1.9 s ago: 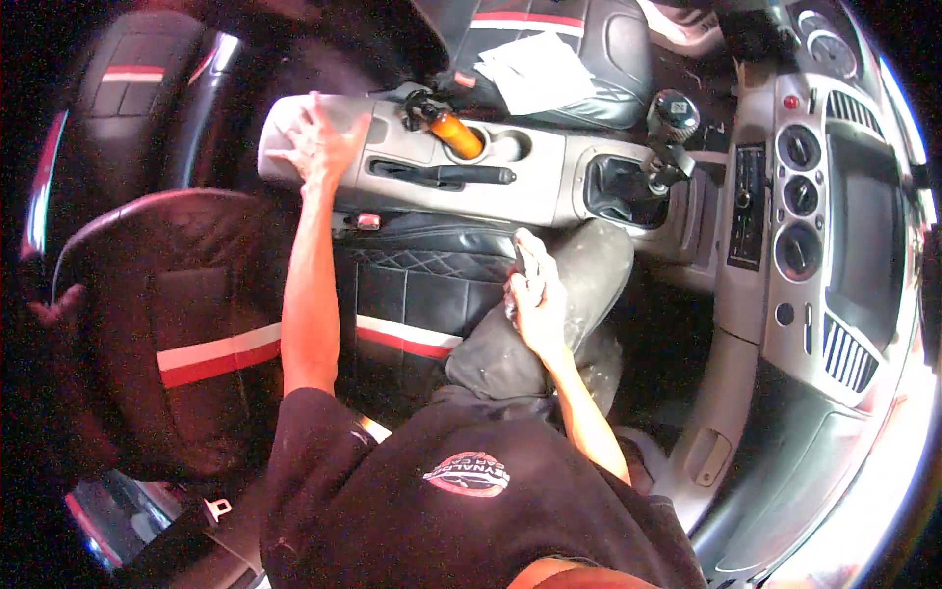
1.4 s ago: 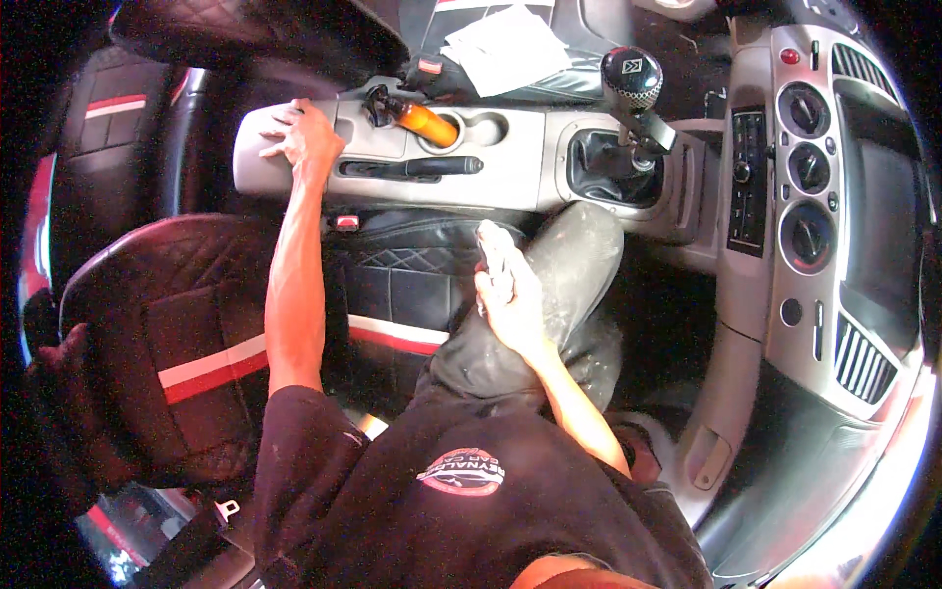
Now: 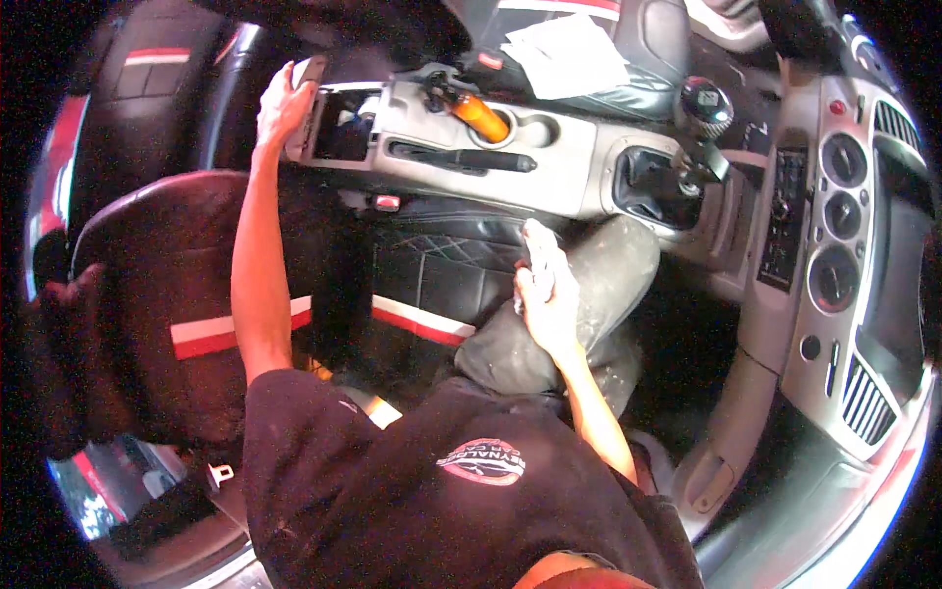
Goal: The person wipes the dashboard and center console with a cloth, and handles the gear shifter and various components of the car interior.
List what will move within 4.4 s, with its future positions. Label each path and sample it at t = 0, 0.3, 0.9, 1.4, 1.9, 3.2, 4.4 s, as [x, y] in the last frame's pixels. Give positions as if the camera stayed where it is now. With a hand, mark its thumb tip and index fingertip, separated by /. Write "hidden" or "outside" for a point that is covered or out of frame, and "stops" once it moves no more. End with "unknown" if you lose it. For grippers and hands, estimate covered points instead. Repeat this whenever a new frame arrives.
white cleaning cloth: [534, 261] [528, 257] [556, 174] [537, 191] [575, 214] [564, 212] [605, 186]
grey armrest lid: [303, 110] [318, 125] stops
gear shifter with black knob and leather boot: [701, 147] [701, 147] [701, 147] [701, 147] [680, 145] stops
left hand: [310, 84]/[289, 65] [371, 109]/[346, 81] [438, 229]/[425, 201] [464, 223]/[456, 199] [569, 214]/[569, 194] [560, 215]/[561, 195] [615, 172]/[601, 163]
right hand: [520, 275]/[532, 230] [512, 271]/[521, 234] [558, 177]/[574, 151] [542, 188]/[555, 165] [645, 165]/[668, 164] [653, 182]/[683, 176] [654, 163]/[665, 161]

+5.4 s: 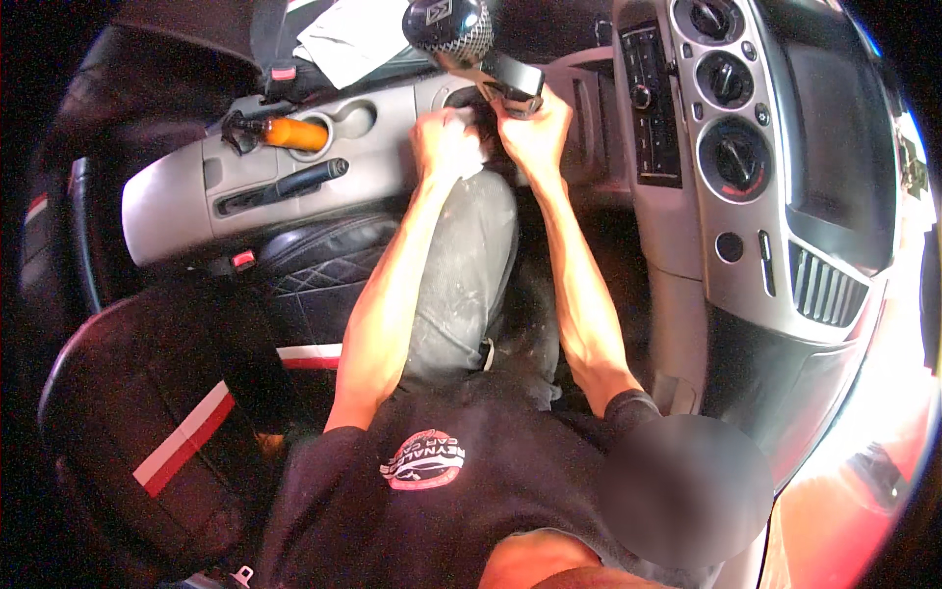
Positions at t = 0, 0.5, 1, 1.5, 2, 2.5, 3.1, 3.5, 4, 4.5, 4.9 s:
white cleaning cloth: [469, 149] [473, 146] [476, 147] [419, 178] [444, 146] [454, 148] [452, 145] [449, 142] [446, 142] [424, 168] [424, 167]
gear shifter with black knob and leather boot: [493, 74] [496, 65] [500, 66] [498, 70] [485, 67] [492, 77] [486, 70] [482, 70] [477, 56] [476, 64] [481, 65]
left hand: [468, 119]/[473, 128] [472, 118]/[476, 117] [476, 118]/[479, 115] [422, 144]/[416, 138] [450, 125]/[448, 137] [463, 122]/[452, 136] [464, 124]/[457, 132] [465, 119]/[456, 130] [457, 116]/[447, 124] [432, 132]/[434, 140] [427, 157]/[418, 142]

